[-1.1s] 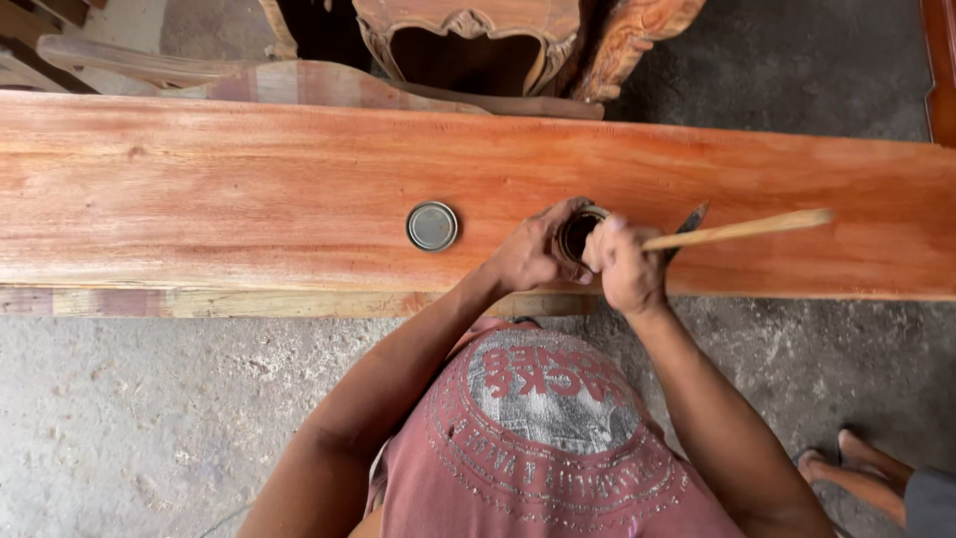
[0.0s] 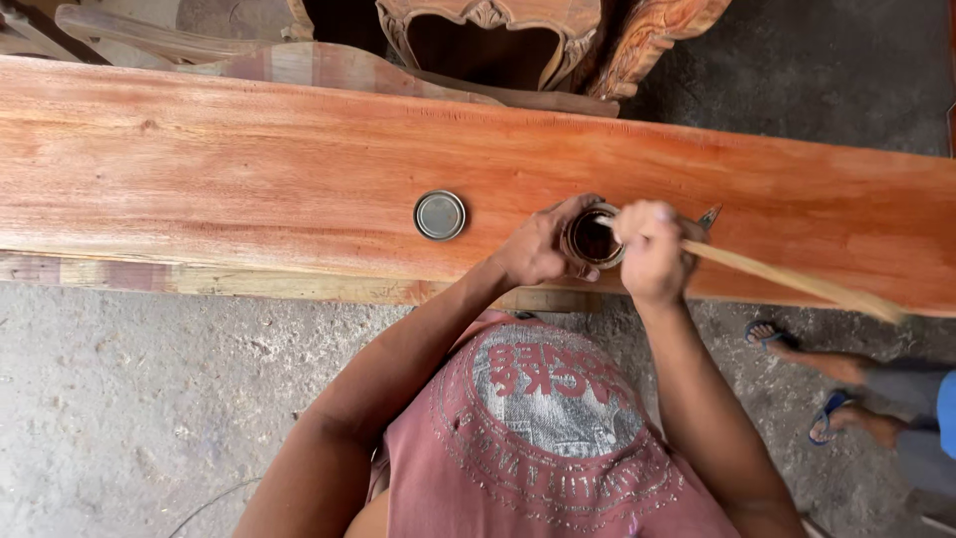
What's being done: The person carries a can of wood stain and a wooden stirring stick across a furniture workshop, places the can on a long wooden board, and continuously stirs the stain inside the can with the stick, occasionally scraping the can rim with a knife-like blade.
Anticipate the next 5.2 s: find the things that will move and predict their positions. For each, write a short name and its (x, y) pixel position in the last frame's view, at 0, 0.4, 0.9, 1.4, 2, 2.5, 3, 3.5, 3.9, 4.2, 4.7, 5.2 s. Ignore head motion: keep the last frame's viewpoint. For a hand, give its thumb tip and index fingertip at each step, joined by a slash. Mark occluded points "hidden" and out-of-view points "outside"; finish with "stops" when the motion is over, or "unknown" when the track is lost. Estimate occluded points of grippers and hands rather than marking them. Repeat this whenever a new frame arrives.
long wooden stirring stick: (750, 266) (732, 236) (774, 294) (769, 313) (716, 340) (694, 340) (724, 336) (712, 359) (728, 325) (748, 323) (739, 326) (772, 324)
small open can of wood stain: (595, 238) (592, 236) (580, 242) (564, 243) (574, 249) (587, 260) (595, 263) (596, 261) (595, 262) (597, 265) (602, 265) (605, 267)
left hand: (594, 278)/(600, 199) (594, 277)/(601, 202) (572, 291)/(574, 196) (564, 285)/(570, 205) (576, 299)/(567, 208) (583, 298)/(592, 219) (591, 303)/(605, 224) (597, 301)/(606, 221) (599, 304)/(610, 224) (594, 303)/(610, 226) (600, 308)/(615, 228) (601, 308)/(615, 228)
right hand: (665, 210)/(654, 251) (657, 199)/(647, 242) (697, 244)/(668, 268) (712, 278)/(680, 290) (655, 285)/(626, 310) (629, 265)/(620, 302) (647, 257)/(636, 298) (647, 266)/(634, 300) (662, 261)/(647, 294) (657, 252)/(644, 288) (671, 250)/(661, 292) (666, 266)/(657, 300)

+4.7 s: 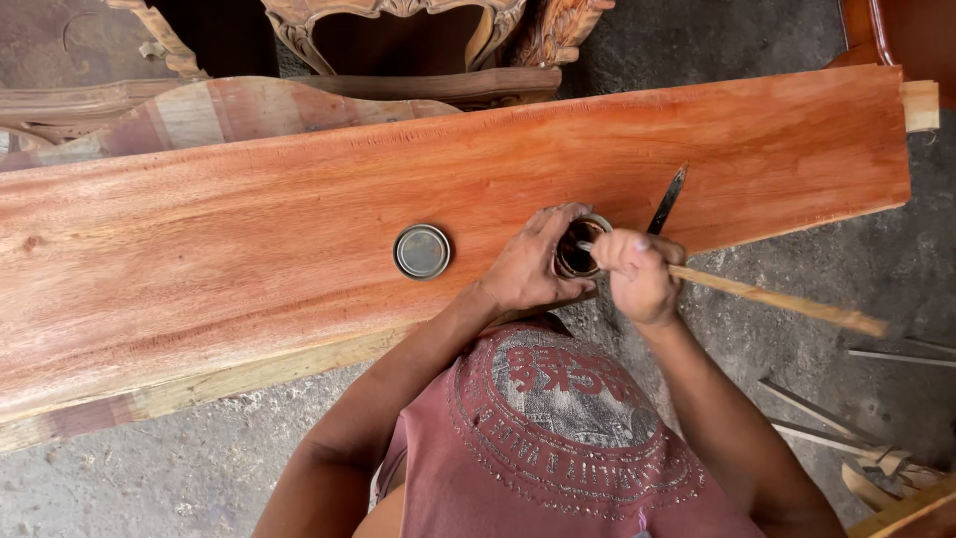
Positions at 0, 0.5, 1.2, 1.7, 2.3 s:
long wooden stirring stick: (732, 285) (758, 274) (731, 284) (738, 277) (725, 291)

